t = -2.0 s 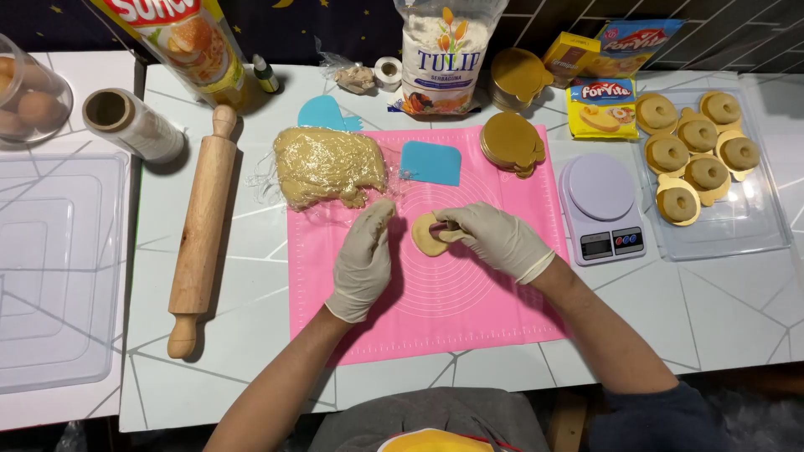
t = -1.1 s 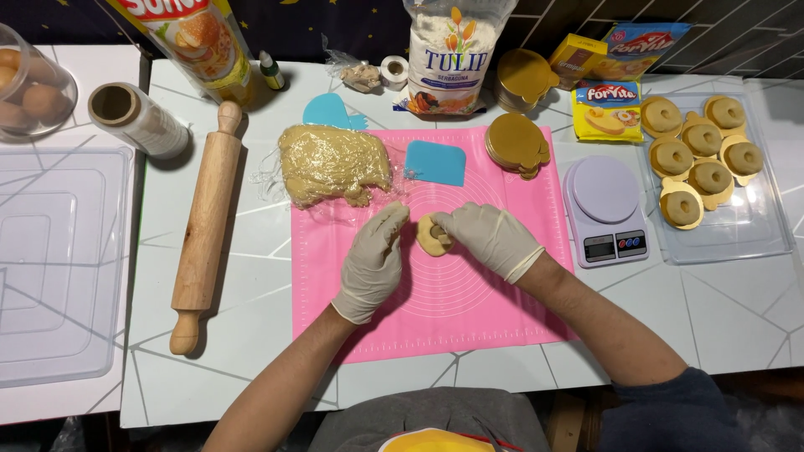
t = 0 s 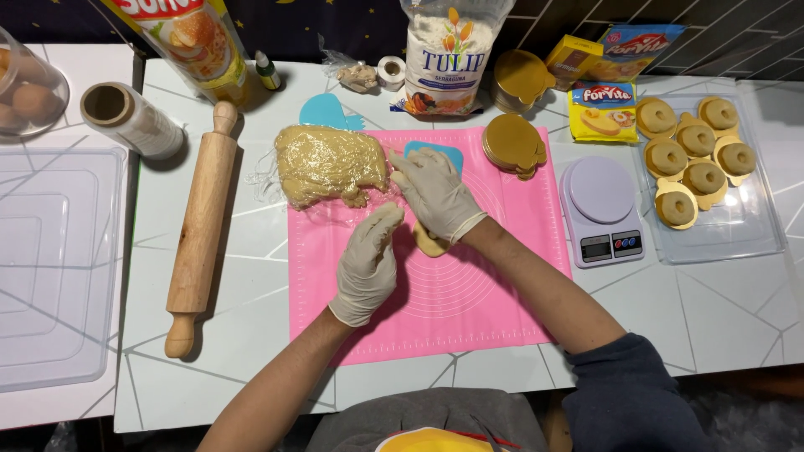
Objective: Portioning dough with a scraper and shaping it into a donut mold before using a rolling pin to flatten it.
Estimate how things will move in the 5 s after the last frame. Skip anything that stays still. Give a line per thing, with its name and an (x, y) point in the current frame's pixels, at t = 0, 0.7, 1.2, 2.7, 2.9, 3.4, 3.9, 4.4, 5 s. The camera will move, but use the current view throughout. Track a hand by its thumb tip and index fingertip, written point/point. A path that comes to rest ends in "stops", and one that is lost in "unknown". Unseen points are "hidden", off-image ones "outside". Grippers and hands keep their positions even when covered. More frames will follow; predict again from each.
small metallic cylindrical cutter: hidden hidden hidden (428, 231) (421, 234) (432, 220) (471, 124) stops
small dough piece: hidden hidden hidden hidden hidden hidden (360, 206) (391, 235) (418, 238)
left hand: (386, 237)/(398, 214) (385, 237)/(399, 216) (387, 237)/(402, 218) (425, 247)/(412, 222) (426, 245)/(412, 224) (381, 211)/(384, 217) (352, 195)/(346, 195) (396, 237)/(374, 196) (361, 231)/(353, 221)
right hand: (395, 179)/(387, 159) (392, 181)/(385, 170) (393, 176)/(390, 166) (438, 223)/(429, 212) (427, 232)/(423, 212) (449, 217)/(443, 203) (453, 127)/(465, 117) (401, 251)/(405, 219) (406, 239)/(412, 221)

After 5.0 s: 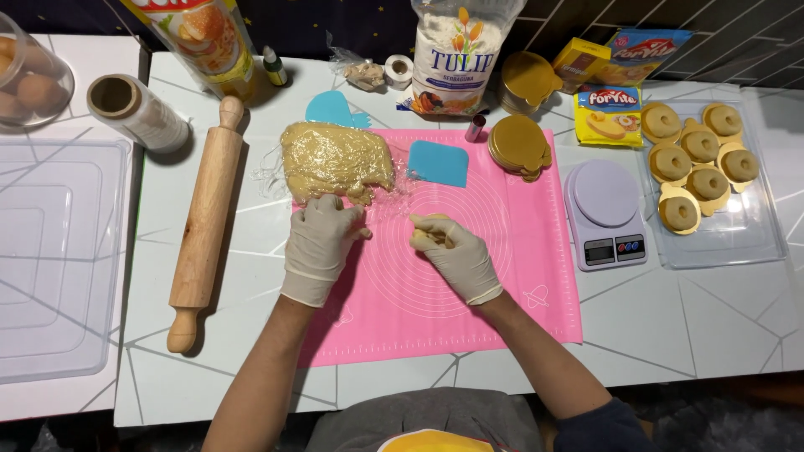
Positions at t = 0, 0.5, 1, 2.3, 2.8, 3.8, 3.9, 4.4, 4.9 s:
round gold cake board: (519, 143) (519, 143) (519, 143) (530, 136) (441, 229) (370, 199) (370, 200) (376, 201) (412, 223)
small dough piece: (422, 239) (384, 236) (419, 204) hidden hidden hidden hidden hidden hidden
left hand: (364, 230)/(357, 220) (361, 203)/(345, 202) (384, 219)/(379, 201) (416, 269)/(414, 258) (417, 242)/(420, 222) (354, 202)/(354, 188) (354, 204)/(354, 190) (364, 204)/(367, 194) (380, 226)/(390, 217)
right hand: (410, 239)/(417, 221) (373, 237)/(370, 224) (410, 212)/(426, 206) (518, 138)/(552, 125) (462, 211)/(458, 214) (430, 228)/(432, 221) (431, 225)/(435, 213) (433, 242)/(431, 224) (440, 239)/(434, 221)

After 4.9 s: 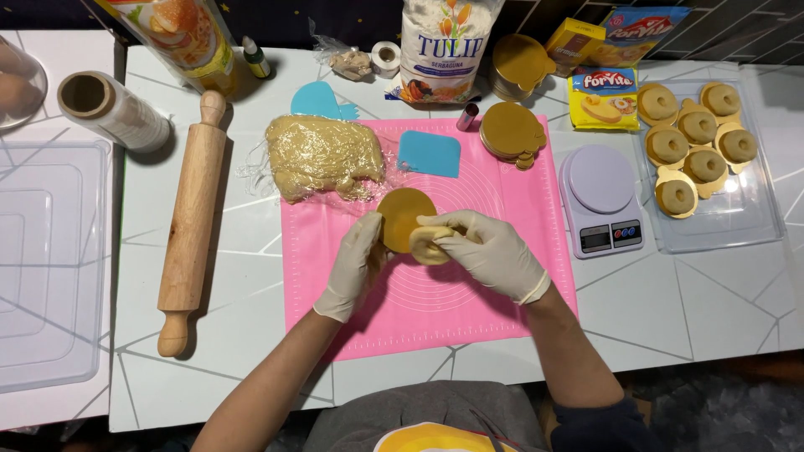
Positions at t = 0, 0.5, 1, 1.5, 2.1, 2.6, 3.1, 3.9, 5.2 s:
dough ring: (430, 245) (415, 234) (397, 234) (399, 222) (409, 228) (376, 218) (388, 224) (402, 242) (397, 231)
round gold cake board: (406, 218) (415, 240) (395, 239) (401, 227) (407, 229) (376, 220) (385, 227) (402, 246) (395, 235)
left hand: (374, 221)/(384, 212) (392, 217)/(402, 217) (399, 227)/(386, 210) (367, 204)/(386, 197) (386, 209)/(408, 199) (375, 210)/(367, 201) (392, 220)/(381, 205) (386, 217)/(392, 225) (395, 220)/(383, 207)
right hand: (434, 235)/(428, 216) (431, 214)/(423, 204) (428, 230)/(407, 201) (394, 256)/(412, 193) (389, 244)/(412, 193) (393, 258)/(403, 201) (403, 247)/(405, 200) (448, 230)/(414, 198) (422, 223)/(419, 228)

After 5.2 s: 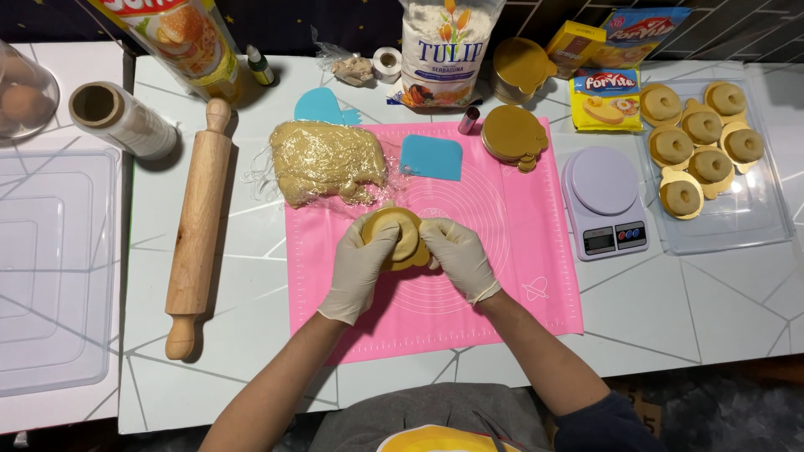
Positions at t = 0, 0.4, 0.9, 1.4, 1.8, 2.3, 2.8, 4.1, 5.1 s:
dough ring: (397, 236) (400, 236) (680, 162) (765, 196) (760, 185) (765, 186) (775, 188) stops
round gold cake board: (396, 240) (399, 239) (673, 169) (760, 202) (756, 190) (762, 191) (771, 194) stops
clear plastic wrap sheet: (328, 167) (328, 167) (328, 167) (328, 167) (328, 167) (328, 167) (328, 167) (328, 167) (331, 151)
left hand: (396, 224)/(385, 211) (387, 221)/(387, 210) (365, 216)/(372, 202) (368, 224)/(371, 203) (372, 226)/(375, 206) (394, 238)/(401, 221) (494, 320)/(459, 312) (376, 211)/(380, 187) (363, 173)/(353, 167)
right hand: (423, 227)/(420, 232) (426, 231)/(424, 225) (692, 194)/(691, 193) (785, 213)/(766, 204) (783, 223)/(772, 224) (743, 186)/(780, 151) (506, 221)/(511, 149) (368, 310)/(371, 307) (384, 156)/(382, 135)

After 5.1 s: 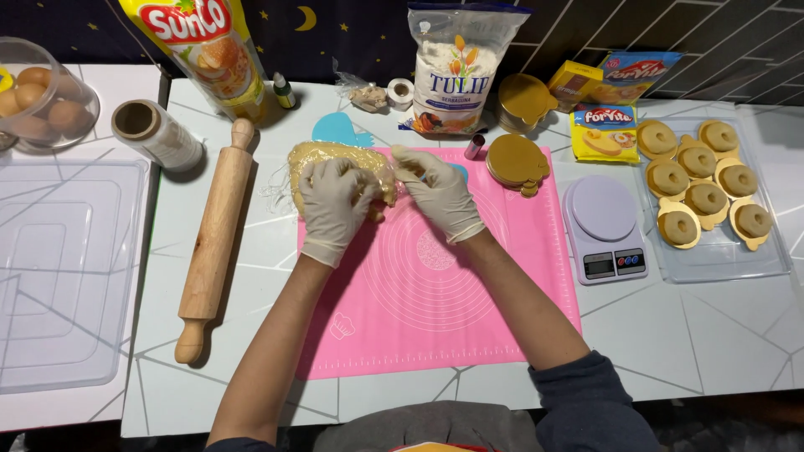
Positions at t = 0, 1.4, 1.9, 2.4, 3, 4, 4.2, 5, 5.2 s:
small dough piece: hidden (530, 250) hidden hidden (689, 249) (656, 208) (634, 195) (609, 207) (609, 207)
blue rectangular dough scraper: (457, 175) (457, 175) (457, 175) (457, 175) (457, 175) (457, 175) (457, 175) (430, 178) (423, 175)
left hand: (373, 190)/(364, 184) (334, 199)/(306, 158) (326, 198)/(303, 159) (325, 198)/(302, 159) (335, 202)/(317, 167) (329, 197)/(317, 164) (328, 197)/(316, 164) stops
right hand: (394, 174)/(393, 154) (544, 226)/(518, 223) (635, 287)/(630, 262) (641, 277)/(629, 263) (669, 243)/(686, 229) (636, 202)/(661, 190) (618, 196)/(641, 184) (408, 207)/(433, 151) (406, 193)/(434, 154)

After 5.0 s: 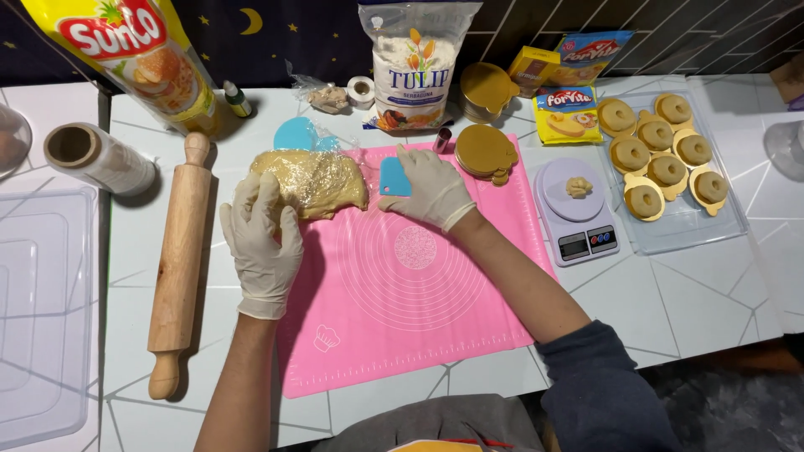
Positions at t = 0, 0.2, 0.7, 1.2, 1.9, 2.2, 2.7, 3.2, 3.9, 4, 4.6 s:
blue rectangular dough scraper: (398, 177) (391, 175) (422, 175) (346, 203) (317, 205) (322, 206) (335, 205) (342, 193) (417, 171) (416, 172) (373, 187)
clear plastic wrap sheet: (308, 172) (306, 171) (304, 174) (298, 174) (294, 175) (292, 176) (294, 177) (294, 177) (298, 177) (297, 177) (310, 165)
left hand: (287, 210)/(269, 177) (289, 210)/(271, 176) (282, 209)/(267, 176) (296, 213)/(277, 190) (285, 210)/(281, 208) (282, 212)/(273, 196) (288, 224)/(276, 183) (357, 239)/(337, 205) (376, 193)/(368, 182) (372, 181)/(371, 182) (350, 160)/(345, 157)
right hand: (380, 208)/(399, 149) (376, 194)/(401, 151) (421, 180)/(411, 164) (345, 211)/(332, 188) (323, 220)/(302, 194) (329, 222)/(303, 193) (344, 217)/(323, 189) (347, 208)/(332, 182) (427, 168)/(427, 147) (424, 173)/(427, 150) (385, 195)/(373, 182)

